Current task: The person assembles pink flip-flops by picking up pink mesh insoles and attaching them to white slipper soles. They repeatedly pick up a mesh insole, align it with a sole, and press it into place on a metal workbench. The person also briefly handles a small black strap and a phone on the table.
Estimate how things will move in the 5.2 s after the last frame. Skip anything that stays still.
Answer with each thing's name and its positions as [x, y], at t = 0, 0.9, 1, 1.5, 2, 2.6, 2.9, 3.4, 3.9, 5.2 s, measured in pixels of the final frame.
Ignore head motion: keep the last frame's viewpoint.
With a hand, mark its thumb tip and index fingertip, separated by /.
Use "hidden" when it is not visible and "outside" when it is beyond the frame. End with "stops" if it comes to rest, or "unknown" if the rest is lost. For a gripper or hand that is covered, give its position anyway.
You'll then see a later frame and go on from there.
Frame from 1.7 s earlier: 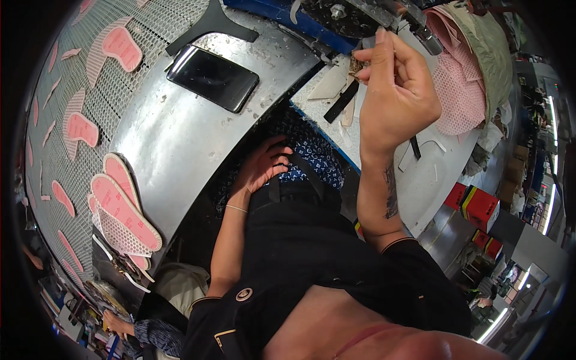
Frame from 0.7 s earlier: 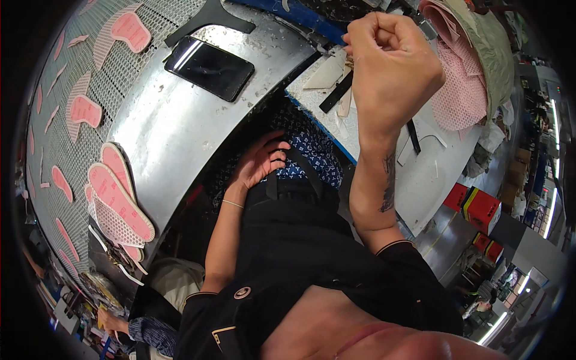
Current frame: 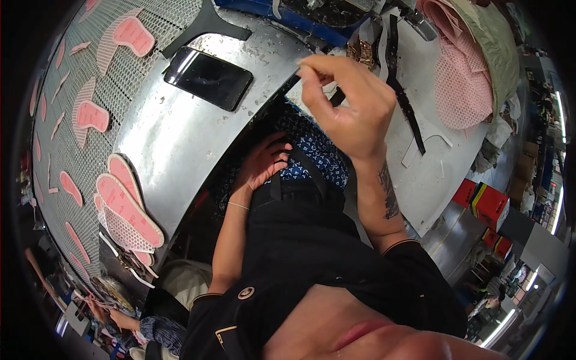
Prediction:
left hand: [267, 140]/[284, 135] [311, 14]/[314, 44] [323, 16]/[320, 45] [318, 18]/[324, 48] [317, 22]/[321, 50] [311, 15]/[317, 46] [314, 16]/[315, 47] [314, 20]/[323, 46] [322, 22]/[330, 47] [306, 21]/[319, 38]
right hand: [311, 68]/[311, 65] [345, 95]/[350, 105] [343, 94]/[349, 106] [342, 93]/[347, 103] [341, 92]/[346, 103] [341, 89]/[344, 101] stops

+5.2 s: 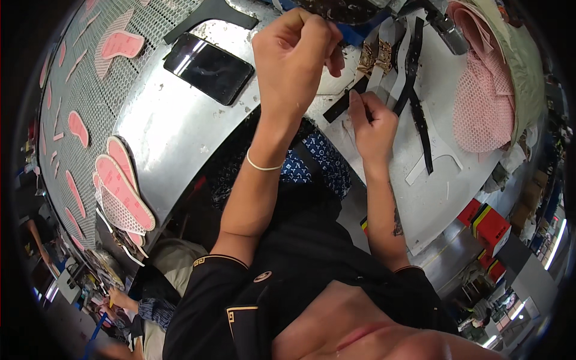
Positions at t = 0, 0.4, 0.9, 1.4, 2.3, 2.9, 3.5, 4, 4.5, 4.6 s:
left hand: [325, 20]/[337, 41] [334, 20]/[344, 37] [322, 19]/[337, 33] [326, 28]/[316, 21] [314, 19]/[312, 19] [343, 42]/[345, 42] [324, 23]/[346, 27] [334, 24]/[340, 31] [342, 19]/[359, 14] [340, 21]/[355, 15]
right hand: [353, 96]/[357, 111] [356, 94]/[357, 107] [355, 95]/[355, 103] [354, 94]/[354, 104] [353, 93]/[354, 103] [351, 94]/[354, 105] [348, 95]/[350, 106] [345, 94]/[347, 105] stops

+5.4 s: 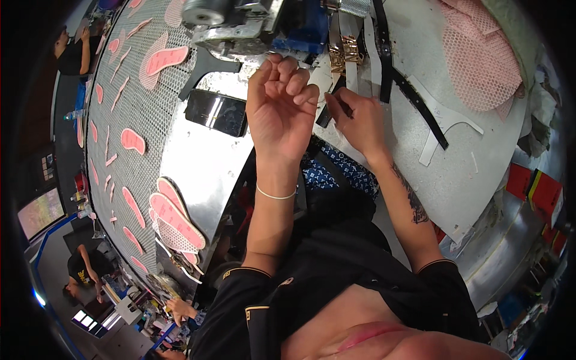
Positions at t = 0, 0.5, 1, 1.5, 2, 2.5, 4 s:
pink mesh shoe upper: [481, 67] [481, 67] [481, 67] [481, 67] [478, 62] [488, 57] [242, 108]
left hand: [268, 65]/[276, 61] [264, 52]/[272, 52] [271, 50]/[274, 59] outside/[371, 334] [280, 336]/[281, 347] [371, 219]/[373, 220] [258, 144]/[285, 154]
right hand: [327, 98]/[337, 105] [330, 97]/[339, 105] [328, 95]/[336, 100] [479, 72]/[499, 74] [491, 83]/[506, 94] [502, 85]/[513, 74] [300, 58]/[283, 31]

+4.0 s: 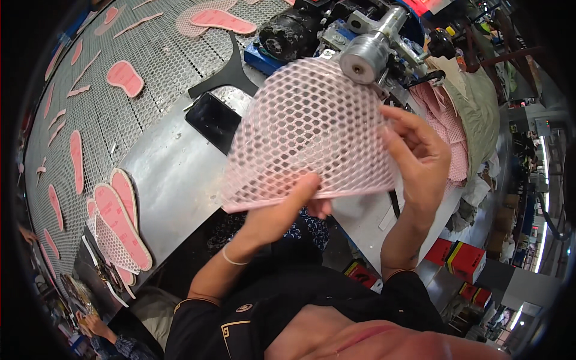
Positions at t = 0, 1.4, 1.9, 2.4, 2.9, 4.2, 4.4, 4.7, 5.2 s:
pink mesh shoe upper: [308, 139] [217, 79] [142, 29] [159, 41] stops
pink mesh shoe upper: hidden [443, 151] [443, 151] [443, 151] [443, 151] [401, 187] [346, 197] [358, 189] [362, 186]
pink insole with white rim: [125, 78] [130, 73] [103, 106] [129, 53] [164, 58] stops
left hand: [315, 178]/[326, 194] [146, 66]/[119, 69] [116, 112]/[85, 112] [144, 66]/[110, 72] [172, 69]/[145, 43] [313, 174]/[330, 174] [340, 191]/[348, 191] [344, 176]/[352, 176] [336, 127]/[360, 143]
right hand: [386, 133]/[387, 110] [242, 101]/[232, 92] [146, 42]/[142, 44] [166, 194]/[148, 155] [436, 165]/[452, 160] [404, 205]/[405, 195] [339, 226]/[344, 211] [375, 222]/[376, 189] [412, 210]/[407, 193]

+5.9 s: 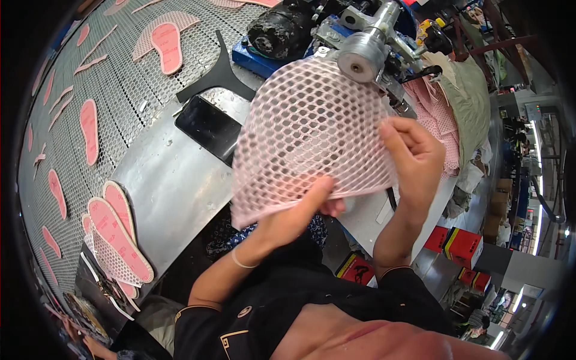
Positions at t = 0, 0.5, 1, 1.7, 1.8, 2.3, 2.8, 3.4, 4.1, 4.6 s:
pink mesh shoe upper: [311, 139] [229, 128] [258, 169] [263, 169] [261, 173] [265, 170] [225, 137] [121, 78] stops
pink insole with white rim: [89, 131] [89, 131] [89, 131] [89, 131] [89, 131] [98, 110] [103, 112] [71, 133] [120, 103] [120, 103]
small white label: [143, 106] [143, 106] [143, 106] [143, 106] [143, 106] [143, 106] [143, 106] [143, 106] [170, 72] [158, 173]
left hand: [324, 178]/[336, 193] [252, 141]/[286, 165] [259, 216]/[255, 216] [221, 223]/[213, 207] [174, 202]/[165, 189] [117, 112]/[93, 113] [118, 112]/[88, 121] [93, 145]/[61, 151] [176, 72]/[169, 70] [145, 174]/[151, 158]
right hand: [383, 128]/[383, 122] [336, 170]/[335, 148] [265, 227]/[264, 183] [296, 168]/[249, 158] [297, 172]/[249, 160] [305, 172]/[260, 162] [254, 132]/[211, 123] [134, 152]/[125, 158] [303, 186]/[292, 180] [379, 159]/[375, 151]

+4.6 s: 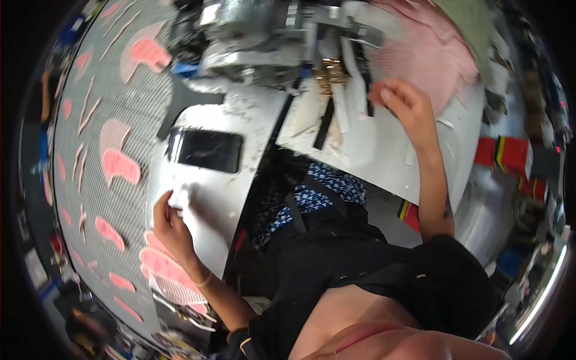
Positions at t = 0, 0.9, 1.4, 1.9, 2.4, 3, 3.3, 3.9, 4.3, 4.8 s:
pink mesh shoe upper: [423, 72] [323, 157] [356, 125] [266, 112] [255, 129] [224, 185] [244, 176] [231, 166] [212, 166] [105, 175]
pink insole with pen mark: [110, 233] [110, 233] [110, 233] [110, 233] [110, 233] [110, 233] [110, 233] [110, 233] [108, 211] [109, 249]
small white label: [178, 202] [185, 214] [185, 214] [185, 214] [185, 214] [185, 214] [185, 214] [185, 214] [185, 214] hidden
left hand: [169, 207]/[168, 190] [311, 155]/[324, 152] [307, 112]/[333, 127] [211, 142]/[229, 134] [269, 155]/[318, 163] [223, 205]/[182, 201] [243, 206]/[221, 186] [162, 230]/[128, 221] [121, 207]/[106, 221] [132, 254]/[117, 268]
right hand: [386, 94]/[379, 86] [350, 190]/[341, 173] [409, 161]/[400, 133] [306, 110]/[299, 101] [349, 98]/[344, 81] [243, 229]/[210, 196] [249, 196]/[228, 180] [243, 157]/[210, 167] [217, 156]/[185, 171] [110, 180]/[110, 191]

